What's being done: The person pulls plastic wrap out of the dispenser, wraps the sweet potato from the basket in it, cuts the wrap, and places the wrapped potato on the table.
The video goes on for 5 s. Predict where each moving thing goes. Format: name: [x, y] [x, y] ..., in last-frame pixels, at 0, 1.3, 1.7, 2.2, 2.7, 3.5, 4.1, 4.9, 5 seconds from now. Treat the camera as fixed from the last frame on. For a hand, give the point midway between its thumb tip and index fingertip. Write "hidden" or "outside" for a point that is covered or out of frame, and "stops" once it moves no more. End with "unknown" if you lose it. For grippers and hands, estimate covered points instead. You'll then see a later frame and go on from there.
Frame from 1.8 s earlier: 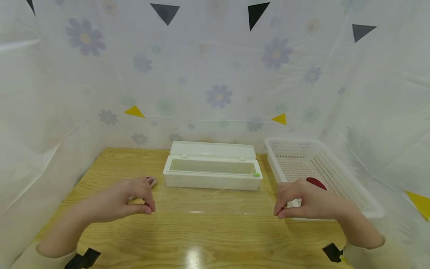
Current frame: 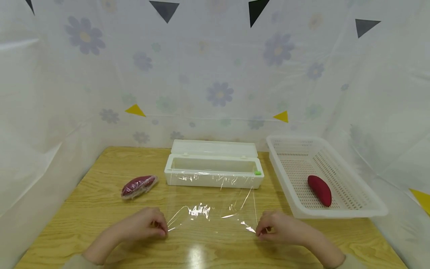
right hand: [260, 239] [289, 202] [305, 181] [314, 176] [318, 180] [318, 185] [315, 188] [312, 177] [312, 175]

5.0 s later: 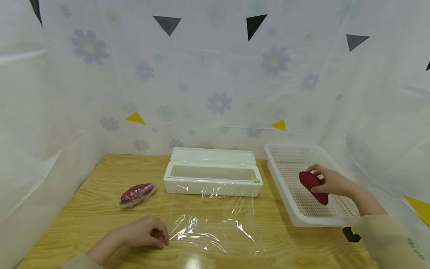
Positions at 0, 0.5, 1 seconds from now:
dark red sweet potato: [313, 187] [310, 178] [301, 170]
right hand: [310, 182] [308, 173] [299, 166]

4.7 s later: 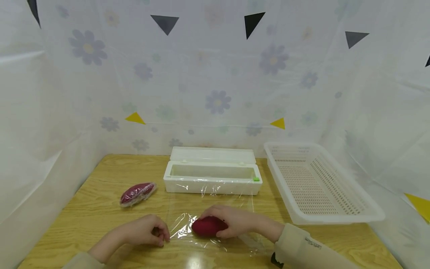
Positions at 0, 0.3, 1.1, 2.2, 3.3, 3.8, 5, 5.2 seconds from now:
left hand: [167, 244] [168, 243] [167, 244] [167, 241] [169, 221] [170, 218] [172, 214] [177, 210]
right hand: [210, 227] [219, 224] [254, 245] [259, 242] [256, 224] [245, 207] [213, 219] [213, 217]

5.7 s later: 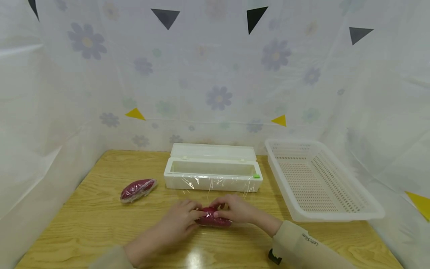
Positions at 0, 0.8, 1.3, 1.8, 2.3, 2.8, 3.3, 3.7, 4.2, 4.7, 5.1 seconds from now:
dark red sweet potato: [212, 217] [211, 213] [210, 209] [211, 207] [210, 204] [209, 201] [210, 197] [210, 195] [211, 193] stops
clear plastic wrap sheet: [211, 200] [211, 198] [211, 196] [211, 195] [211, 193] [210, 191] [211, 190] stops
left hand: [205, 219] [206, 214] [207, 208] [209, 209] [209, 205] [209, 200] [209, 197] [209, 194] stops
right hand: [213, 212] [216, 211] [216, 211] [217, 207] [216, 204] [215, 200] [215, 195] [216, 194] [218, 192] [230, 191] [247, 182]

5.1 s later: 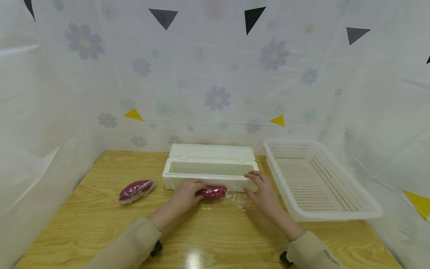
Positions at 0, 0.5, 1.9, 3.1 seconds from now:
clear plastic wrap sheet: [212, 190] [213, 189] [213, 190] [223, 194]
left hand: [207, 193] [207, 194] [206, 194] [246, 171]
right hand: [246, 183] [257, 175] [252, 174] [252, 173]

